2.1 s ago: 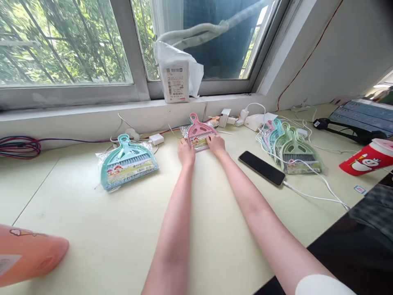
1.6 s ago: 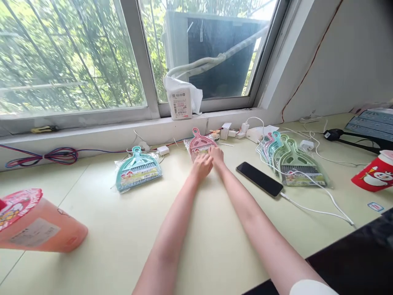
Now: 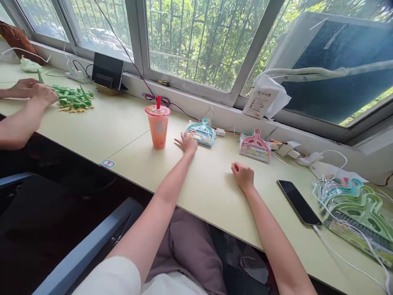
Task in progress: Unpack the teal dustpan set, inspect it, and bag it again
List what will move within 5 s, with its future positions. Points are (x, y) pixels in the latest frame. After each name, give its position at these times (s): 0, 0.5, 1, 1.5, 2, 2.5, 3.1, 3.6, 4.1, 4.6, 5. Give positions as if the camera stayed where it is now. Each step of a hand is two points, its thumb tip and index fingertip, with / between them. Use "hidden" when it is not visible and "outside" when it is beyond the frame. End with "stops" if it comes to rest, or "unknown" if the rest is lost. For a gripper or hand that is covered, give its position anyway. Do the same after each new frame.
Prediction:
teal dustpan: (201, 132) (201, 132) (201, 134) (204, 135) (215, 148) (214, 140) (220, 139) (226, 144) (219, 147) (238, 146) (226, 148)
teal hand brush: (201, 133) (201, 133) (201, 135) (205, 136) (215, 149) (214, 141) (220, 140) (227, 146) (221, 148) (238, 148) (227, 149)
colorful label card: (202, 138) (202, 138) (199, 138) (204, 140) (209, 156) (211, 150) (218, 150) (229, 156) (226, 159) (246, 158) (234, 160)
clear plastic bag: (201, 131) (201, 131) (202, 133) (207, 134) (221, 148) (220, 140) (234, 142) (246, 146) (236, 144) (202, 133) (225, 143)
left hand: (194, 141)/(195, 135) (187, 133)/(181, 124) (189, 138)/(184, 136) (192, 137)/(193, 137) unknown
right hand: (233, 164)/(234, 171) (228, 165)/(229, 172) (227, 166)/(228, 172) (227, 165)/(227, 171) (222, 165)/(220, 165) (220, 166)/(218, 164) (221, 165)/(218, 164) (232, 154)/(231, 157) (228, 157)/(230, 160) (246, 154)/(246, 159) (236, 156)/(234, 159)

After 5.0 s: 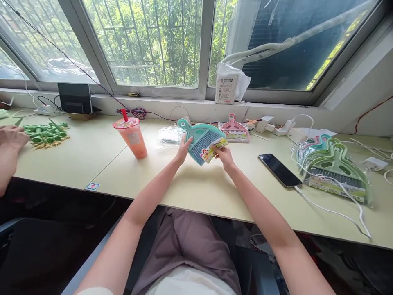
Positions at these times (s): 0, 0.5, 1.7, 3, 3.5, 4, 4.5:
teal dustpan: (203, 141) (183, 135) (211, 143) (190, 166) (189, 163) (186, 149) (188, 148)
teal hand brush: (204, 142) (184, 137) (212, 142) hidden (222, 163) (219, 161) (218, 160)
colorful label card: (214, 150) (224, 152) hidden hidden hidden (226, 148) (226, 148)
left hand: (189, 134)/(188, 130) (171, 131)/(171, 131) (206, 155)/(208, 144) (192, 152)/(189, 154) (188, 148)/(186, 149) (182, 138)/(180, 140) (183, 138)/(184, 137)
right hand: (211, 146)/(213, 149) (226, 149)/(227, 146) (206, 148)/(211, 142) unknown

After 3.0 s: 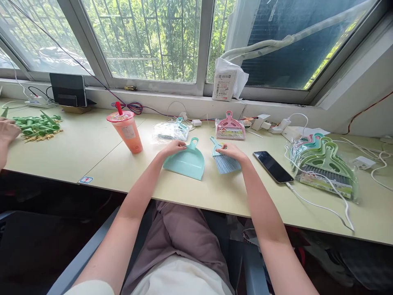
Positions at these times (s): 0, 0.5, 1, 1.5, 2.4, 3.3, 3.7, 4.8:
teal dustpan: (186, 161) (185, 159) (182, 145) (184, 144) (197, 165) (193, 141) (194, 141) (199, 141)
teal hand brush: hidden (218, 159) (215, 157) (214, 157) (198, 164) (194, 143) (195, 142) (200, 142)
colorful label card: hidden hidden (222, 145) (222, 145) (222, 145) (221, 148) (220, 150) (203, 150)
left hand: (188, 148)/(185, 150) (184, 144)/(182, 145) (178, 133)/(176, 136) (179, 134)/(180, 133) (200, 152)/(200, 152) (190, 144)/(188, 140) (191, 144)/(188, 138) (197, 149)/(192, 139)

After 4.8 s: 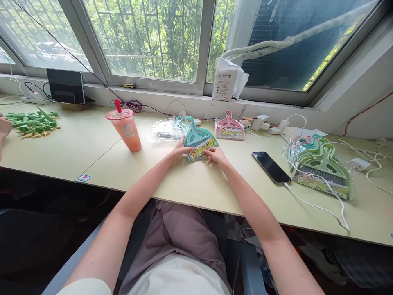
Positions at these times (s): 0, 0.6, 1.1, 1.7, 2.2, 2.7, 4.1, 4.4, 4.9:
clear plastic bag: (165, 131) (165, 131) (165, 131) (168, 136) (162, 138) (163, 141) (181, 125) (185, 123) (194, 126)
left hand: (196, 148)/(192, 138) (192, 143)/(189, 132) (187, 138)/(190, 138) (183, 145)/(186, 147) (179, 144)/(182, 142) (179, 147)/(185, 140) (180, 135)/(183, 133) (179, 128)/(165, 120) (187, 135)/(187, 127)
right hand: (202, 150)/(203, 153) (203, 146)/(201, 147) (200, 146)/(202, 149) (204, 146)/(207, 149) (204, 148)/(206, 151) (209, 148)/(211, 151) (201, 148)/(203, 151) (204, 145)/(205, 148) (201, 146)/(203, 148)

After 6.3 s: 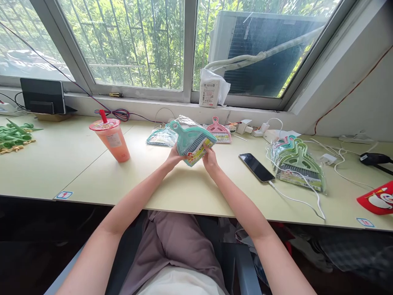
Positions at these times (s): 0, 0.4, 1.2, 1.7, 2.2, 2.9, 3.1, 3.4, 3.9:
teal dustpan: (193, 142) (200, 141) (200, 142) (199, 143) (201, 139) (199, 142) (199, 142) (197, 141) (195, 140)
teal hand brush: (195, 143) (200, 143) (200, 143) (200, 143) (202, 139) (200, 142) (200, 142) (197, 142) (196, 141)
clear plastic bag: (193, 138) (200, 139) (200, 139) (200, 140) (202, 137) (200, 141) (199, 141) (197, 140) (195, 140)
left hand: (192, 157)/(188, 140) (192, 164)/(199, 158) (195, 175)/(205, 164) (196, 152)/(197, 146) (199, 155)/(202, 147) (195, 152)/(195, 150) (195, 152)/(195, 150) (193, 151)/(193, 149) (192, 149)/(193, 146)
right hand: (204, 144)/(204, 143) (210, 141)/(209, 142) (210, 143)/(211, 144) (209, 144)/(210, 144) (211, 141)/(212, 141) (208, 146)/(208, 146) (209, 145)/(208, 145) (208, 145)/(206, 144) (199, 150)/(203, 144)

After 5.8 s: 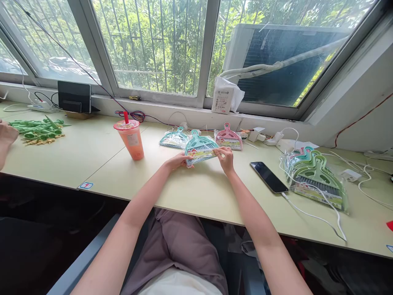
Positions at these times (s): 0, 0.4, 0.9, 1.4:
teal dustpan: (201, 147) (203, 144) (208, 141) (201, 145)
teal hand brush: (201, 148) (203, 145) (208, 143) (201, 147)
clear plastic bag: (201, 147) (203, 143) (208, 140) (201, 144)
left hand: (194, 159)/(196, 157) (196, 159)/(198, 155) (196, 160)/(199, 149) (190, 147)/(189, 150)
right hand: (216, 150)/(212, 150) (218, 149)/(217, 143) (217, 151)/(218, 152) (211, 153)/(210, 153)

